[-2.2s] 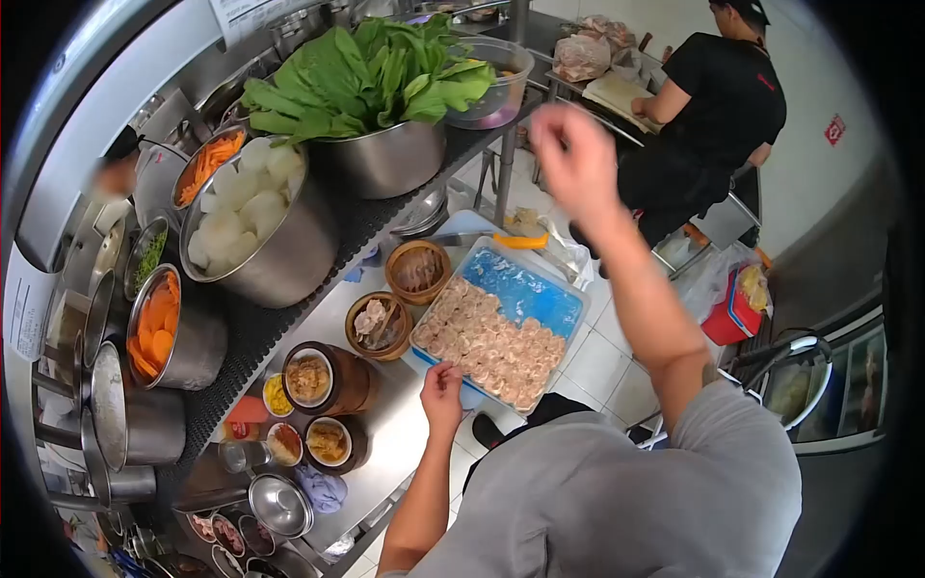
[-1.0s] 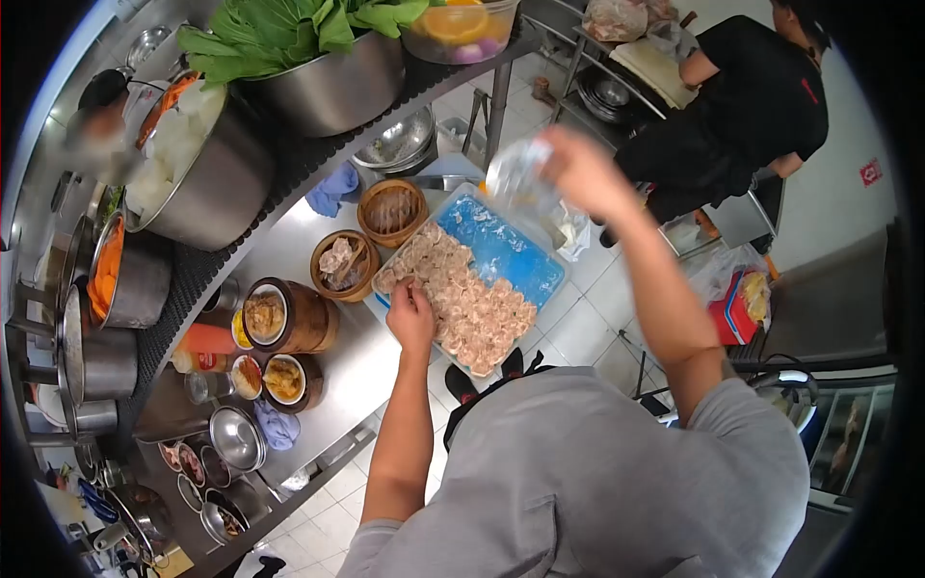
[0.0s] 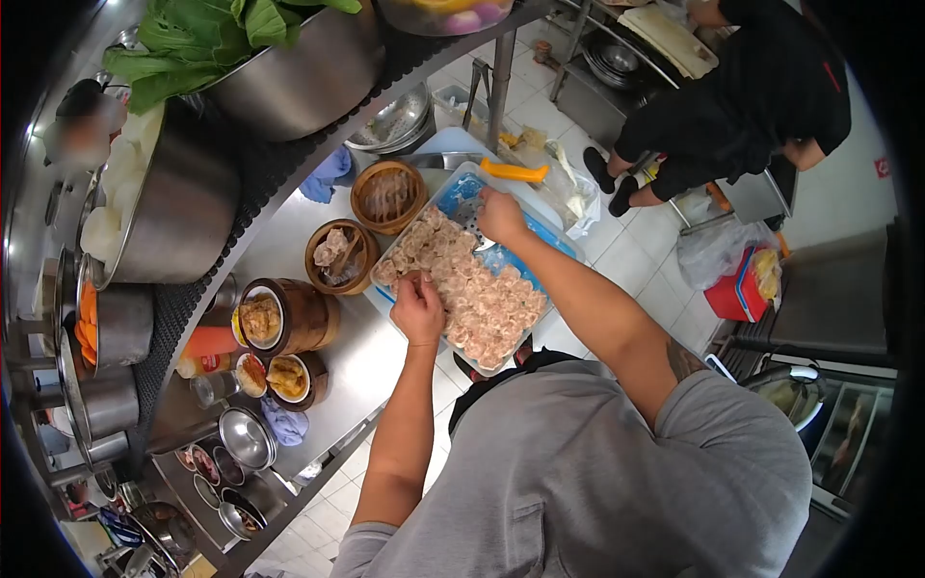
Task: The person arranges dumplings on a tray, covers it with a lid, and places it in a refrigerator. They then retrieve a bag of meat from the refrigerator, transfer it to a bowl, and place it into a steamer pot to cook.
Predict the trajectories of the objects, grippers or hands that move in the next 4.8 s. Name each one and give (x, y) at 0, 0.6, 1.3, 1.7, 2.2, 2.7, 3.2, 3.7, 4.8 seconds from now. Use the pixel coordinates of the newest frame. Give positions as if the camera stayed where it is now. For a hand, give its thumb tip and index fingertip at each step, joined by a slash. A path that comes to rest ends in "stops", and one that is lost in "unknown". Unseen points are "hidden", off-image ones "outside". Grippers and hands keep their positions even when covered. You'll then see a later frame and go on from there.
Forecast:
perforated round metal plate: (477, 221) (460, 208) (454, 209) (455, 207) (482, 221) (479, 327) stops
left hand: (425, 275)/(419, 276) (428, 275)/(418, 276) (430, 273)/(421, 273) (428, 275)/(420, 276) (424, 272)/(411, 266) (436, 292)/(432, 281) (424, 278)/(421, 272) (424, 279)/(421, 273) (432, 274)/(423, 265)
right hand: (480, 210)/(480, 197) (466, 197)/(464, 185) (458, 205)/(453, 193) (464, 209)/(459, 195) (492, 210)/(493, 202) (463, 230)/(472, 229) (458, 241)/(469, 233) (449, 242)/(464, 241) (496, 227)/(494, 224)

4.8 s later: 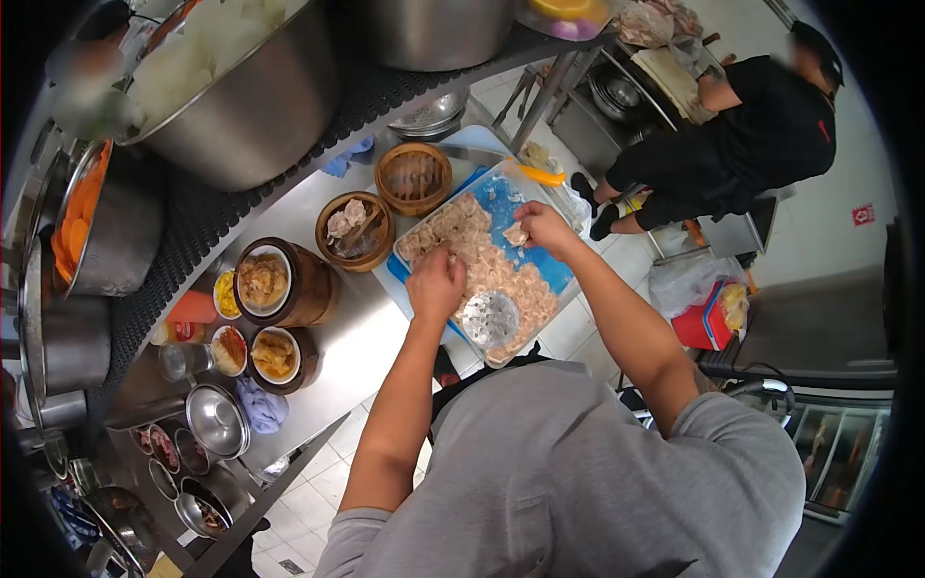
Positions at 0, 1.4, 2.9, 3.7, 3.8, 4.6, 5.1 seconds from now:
raw pork dumpling: (516, 234) (484, 256) (347, 245) stops
left hand: (458, 257)/(450, 248) (504, 265)/(480, 242) (452, 259)/(446, 250) stops
right hand: (519, 223)/(515, 220) (504, 271)/(489, 230) (472, 215)/(483, 222) (471, 212)/(474, 214) (470, 210)/(474, 215) (497, 232)/(475, 216) (497, 236)/(484, 219)

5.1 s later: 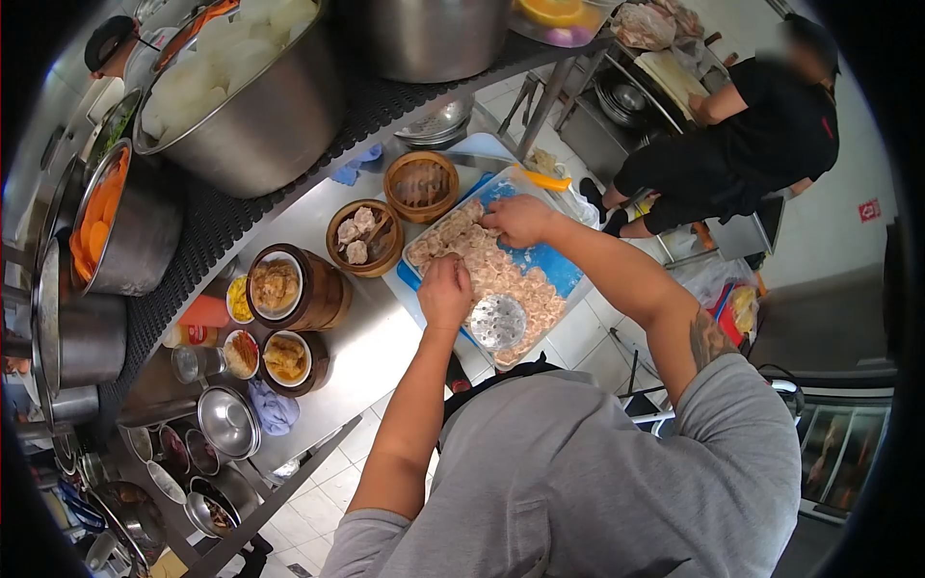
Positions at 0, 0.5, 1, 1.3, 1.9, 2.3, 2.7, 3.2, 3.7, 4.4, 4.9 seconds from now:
raw pork dumpling: hidden hidden (497, 226) (496, 228) (504, 252) (517, 254) (547, 256) (599, 284) (605, 289) (609, 275) (594, 277)
left hand: (461, 264)/(457, 258) (461, 264)/(457, 260) (465, 254)/(457, 243) (463, 248)/(455, 239) (493, 241)/(505, 244) (507, 242)/(509, 248) (546, 257)/(525, 234) (586, 278)/(585, 260) (594, 288)/(593, 271) (581, 271)/(595, 275) (574, 265)/(579, 270)
right hand: (503, 241)/(490, 225) (506, 240)/(487, 227) (509, 237)/(501, 219) (500, 239)/(495, 219) (506, 275)/(499, 226) (516, 271)/(511, 229) (545, 268)/(545, 223) (572, 299)/(571, 255) (573, 306)/(576, 271) (620, 249)/(581, 258) (607, 260)/(583, 251)

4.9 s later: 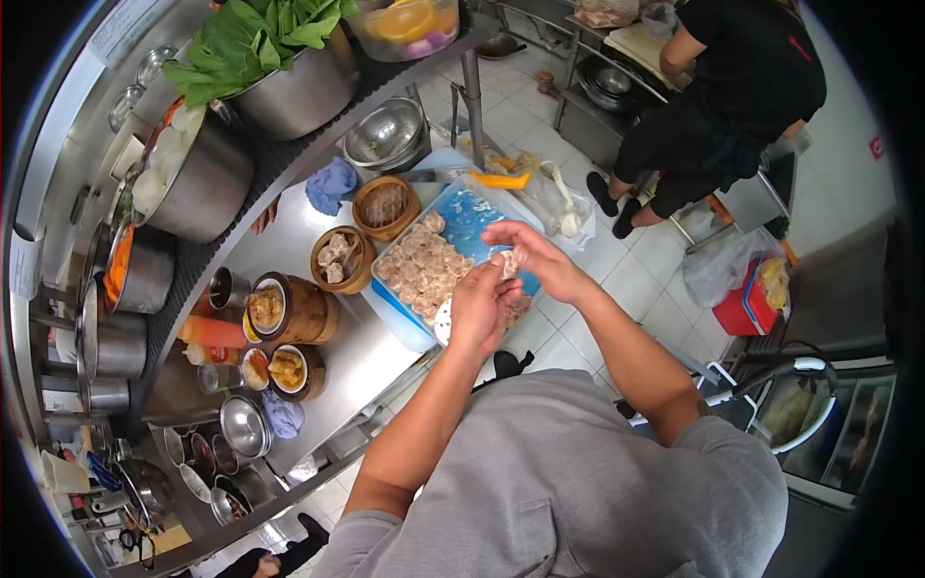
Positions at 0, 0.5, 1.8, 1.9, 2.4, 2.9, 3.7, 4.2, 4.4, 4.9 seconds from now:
raw pork dumpling: (334, 272) (334, 272) (334, 272) (334, 272) (330, 269) (326, 266) (374, 291) (384, 297) (383, 302) (353, 286)
raw pork dumpling: (504, 264) (499, 259) (348, 261) (348, 262) hidden hidden (348, 259) stops
left hand: (495, 257)/(509, 262) (486, 264)/(488, 253) (333, 355)/(336, 349) (331, 353)/(334, 347) (328, 346)/(330, 340) (321, 334)/(326, 329) (356, 290)/(355, 277) (363, 305)/(363, 280) (375, 310)/(371, 285) (334, 314)/(332, 295)
right hand: (513, 245)/(494, 241) (506, 282)/(485, 239) (348, 260)/(338, 261) (348, 263)/(336, 261) (325, 276)/(317, 278) (330, 274)/(317, 269) (355, 310)/(345, 279) (365, 312)/(353, 288) (370, 317)/(353, 292) (348, 306)/(332, 288)

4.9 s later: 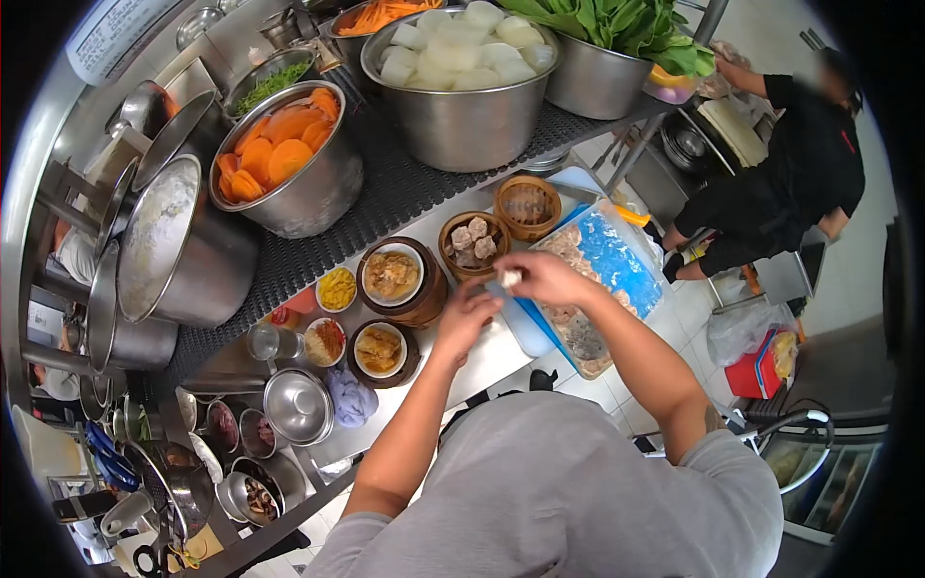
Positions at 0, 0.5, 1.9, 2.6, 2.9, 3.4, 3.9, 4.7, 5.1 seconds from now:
perforated round metal plate: (582, 340) hidden (600, 327) (632, 250) (616, 234) (607, 232) (626, 226) hidden hidden
raw pork dumpling: (510, 276) hidden (465, 254) stops
left hand: (498, 301)/(478, 280) (444, 347)/(442, 332) (546, 323)/(539, 311) (551, 308)/(544, 293) (566, 267)/(560, 252) (572, 268)/(564, 253) (584, 238)/(586, 204) (567, 243)/(577, 227) (572, 231)/(568, 217)
right hand: (514, 296)/(498, 273) (472, 255)/(460, 245) (596, 338)/(589, 312) (627, 248)/(627, 238) (615, 235)/(617, 227) (599, 234)/(601, 226) (615, 234)/(616, 225) (604, 242)/(602, 228) (590, 240)/(584, 214)

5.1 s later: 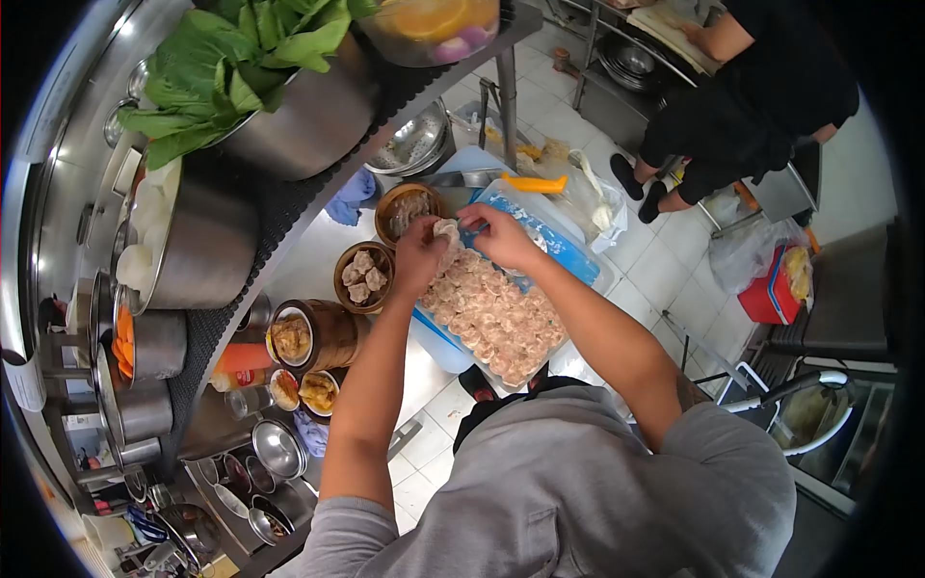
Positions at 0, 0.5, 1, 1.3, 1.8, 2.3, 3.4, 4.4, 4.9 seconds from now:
perforated round metal plate: hidden hidden hidden hidden hidden hidden (572, 267) (560, 286) (546, 297)
raw pork dumpling: (447, 233) (480, 269) (473, 293) (454, 290) (403, 205) stops
left hand: (447, 241)/(443, 224) (458, 271)/(481, 255) (441, 294)/(475, 266) (451, 294)/(461, 273) (384, 335)/(391, 323) (374, 383)/(377, 369) (491, 324)/(481, 318) (510, 338)/(497, 331) (511, 337)/(498, 330)
right hand: (473, 244)/(462, 214) (467, 294)/(458, 260) (463, 324)/(449, 289) (463, 317)/(434, 278) (405, 212)/(396, 193) (401, 206)/(392, 187) (582, 252)/(568, 241) (568, 282)/(563, 270) (562, 298)/(557, 287)

